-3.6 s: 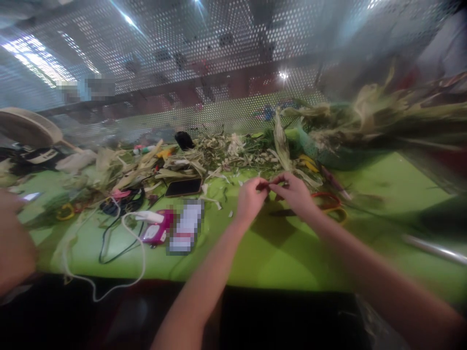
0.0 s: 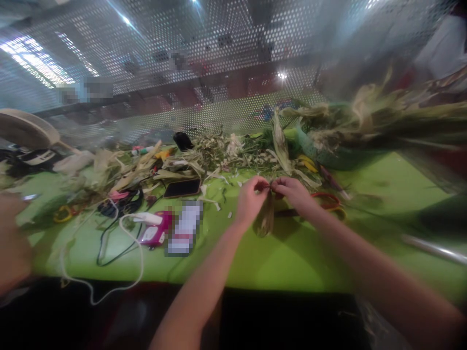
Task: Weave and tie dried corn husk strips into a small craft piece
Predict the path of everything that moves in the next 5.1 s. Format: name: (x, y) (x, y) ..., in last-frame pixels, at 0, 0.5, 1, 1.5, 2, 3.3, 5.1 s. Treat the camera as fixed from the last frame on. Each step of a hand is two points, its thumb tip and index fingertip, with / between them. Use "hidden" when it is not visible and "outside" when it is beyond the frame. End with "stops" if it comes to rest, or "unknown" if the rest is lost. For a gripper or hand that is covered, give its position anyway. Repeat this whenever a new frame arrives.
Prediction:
bundle of dried corn husk strips: (268, 206) (269, 207) (272, 207) (272, 207) (272, 208) (257, 200) (258, 201)
left hand: (268, 189)/(269, 187) (268, 188)/(271, 187) (268, 188)/(270, 186) (270, 189)/(270, 190) (270, 189)/(268, 188) (256, 180)/(254, 182) (263, 184)/(262, 186)
right hand: (271, 187)/(273, 190) (271, 187)/(273, 190) (271, 186)/(274, 189) (271, 185)/(273, 188) (270, 186)/(273, 188) (271, 187)/(270, 187) (289, 189)/(281, 181)

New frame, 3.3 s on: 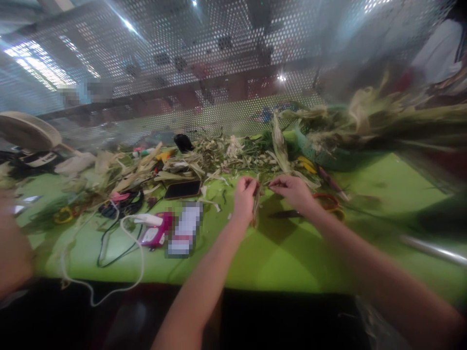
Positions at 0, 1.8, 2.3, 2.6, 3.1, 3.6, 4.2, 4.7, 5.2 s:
bundle of dried corn husk strips: (257, 201) (257, 203) (260, 201) (260, 202) (262, 204) (264, 204) (268, 205) (267, 205) (264, 203)
scissors with yellow and orange handles: (317, 209) (317, 209) (315, 209) (315, 209) (313, 209) (302, 205) (297, 199) (296, 197) (305, 197)
left hand: (256, 181)/(254, 183) (262, 185)/(261, 187) (258, 183)/(258, 185) (260, 183)/(257, 185) (261, 182)/(259, 185) (259, 182)/(260, 185) (263, 185)/(263, 186) (264, 185)/(264, 186) (262, 190)/(265, 182)
right hand: (270, 188)/(270, 189) (288, 190)/(280, 183) unknown

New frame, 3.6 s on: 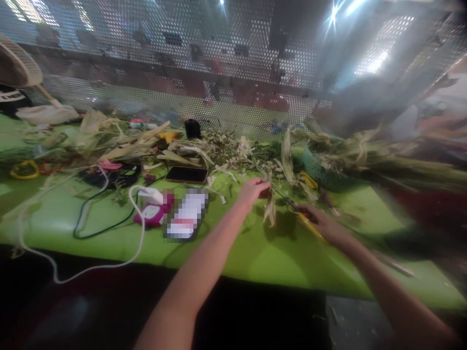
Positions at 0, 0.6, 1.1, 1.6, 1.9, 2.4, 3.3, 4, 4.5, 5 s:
left hand: (271, 184)/(271, 186) (272, 187)/(272, 188) (274, 187)/(273, 188) (272, 191)/(275, 185) (272, 191)/(275, 185) (273, 192)/(275, 184) (274, 192)/(275, 185) (274, 194)/(276, 187) (273, 194)/(274, 187) (275, 187)/(275, 181)
right hand: (299, 220)/(294, 210) (294, 214)/(294, 203) (297, 211)/(293, 202) (302, 214)/(302, 203) (305, 216)/(303, 203) (305, 214)/(303, 202) stops

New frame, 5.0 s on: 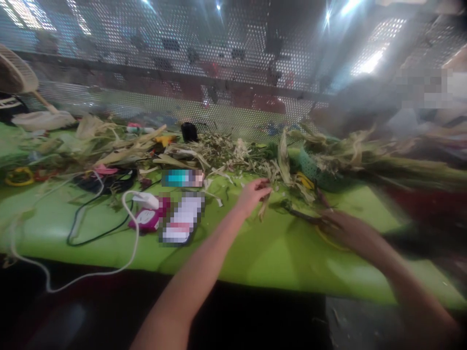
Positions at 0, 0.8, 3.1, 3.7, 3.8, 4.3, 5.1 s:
bundle of dried corn husk strips: (264, 202) (273, 210) (284, 191) (266, 184) (273, 183) (290, 192) (281, 189)
scissors with yellow and orange handles: (307, 215) (326, 229) stops
left hand: (271, 189)/(271, 183) (278, 196)/(274, 190) (275, 203)/(275, 204) (263, 197)/(268, 201) (268, 196)/(272, 201) (280, 205)/(278, 208) (273, 199)/(265, 202)

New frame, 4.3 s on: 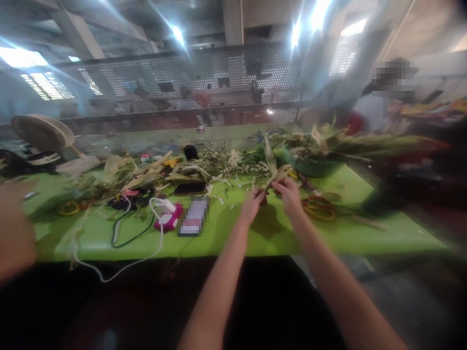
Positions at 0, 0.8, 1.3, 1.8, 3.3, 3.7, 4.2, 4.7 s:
bundle of dried corn husk strips: (273, 180) (265, 179) (271, 182) (266, 182) (269, 184) (266, 184) (265, 184) (267, 192)
left hand: (267, 191)/(267, 195) (261, 188)/(257, 193) (266, 191)/(262, 194) (260, 188)/(255, 194) (263, 189)/(263, 195) (260, 187)/(258, 194) (257, 185)/(255, 195) (262, 188)/(259, 191)
right hand: (272, 182)/(275, 186) (263, 194)/(265, 194) (271, 185)/(273, 187) (268, 190)/(269, 189) (274, 183)/(275, 187) (273, 185)/(274, 188) (271, 185)/(273, 188) (265, 188)/(271, 192)

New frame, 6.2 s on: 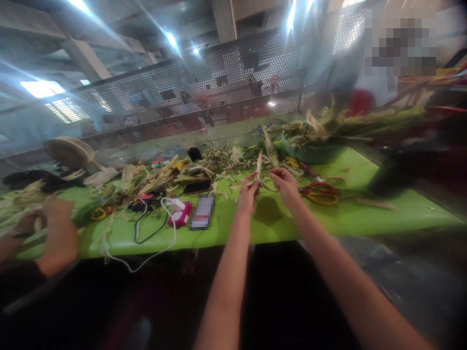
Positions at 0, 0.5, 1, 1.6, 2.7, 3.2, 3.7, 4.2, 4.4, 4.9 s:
bundle of dried corn husk strips: (259, 175) (258, 176) (257, 179) (255, 176) (248, 176) (258, 182) (258, 177) (253, 178) (252, 177) (265, 175)
left hand: (260, 181)/(256, 175) (261, 181)/(258, 178) (262, 182)/(264, 188) (259, 183)/(263, 185) (251, 179)/(255, 183) (262, 187)/(262, 191) (259, 182)/(262, 181) (255, 180)/(256, 185) (255, 179)/(256, 183) (264, 183)/(266, 185)
right hand: (271, 174)/(272, 172) (262, 181)/(259, 180) (263, 181)/(258, 178) (262, 183)/(256, 176) (260, 190)/(259, 189) (257, 191)/(254, 189) (266, 181)/(264, 179) (265, 189)/(256, 181) (262, 190)/(254, 184) (269, 178)/(268, 180)

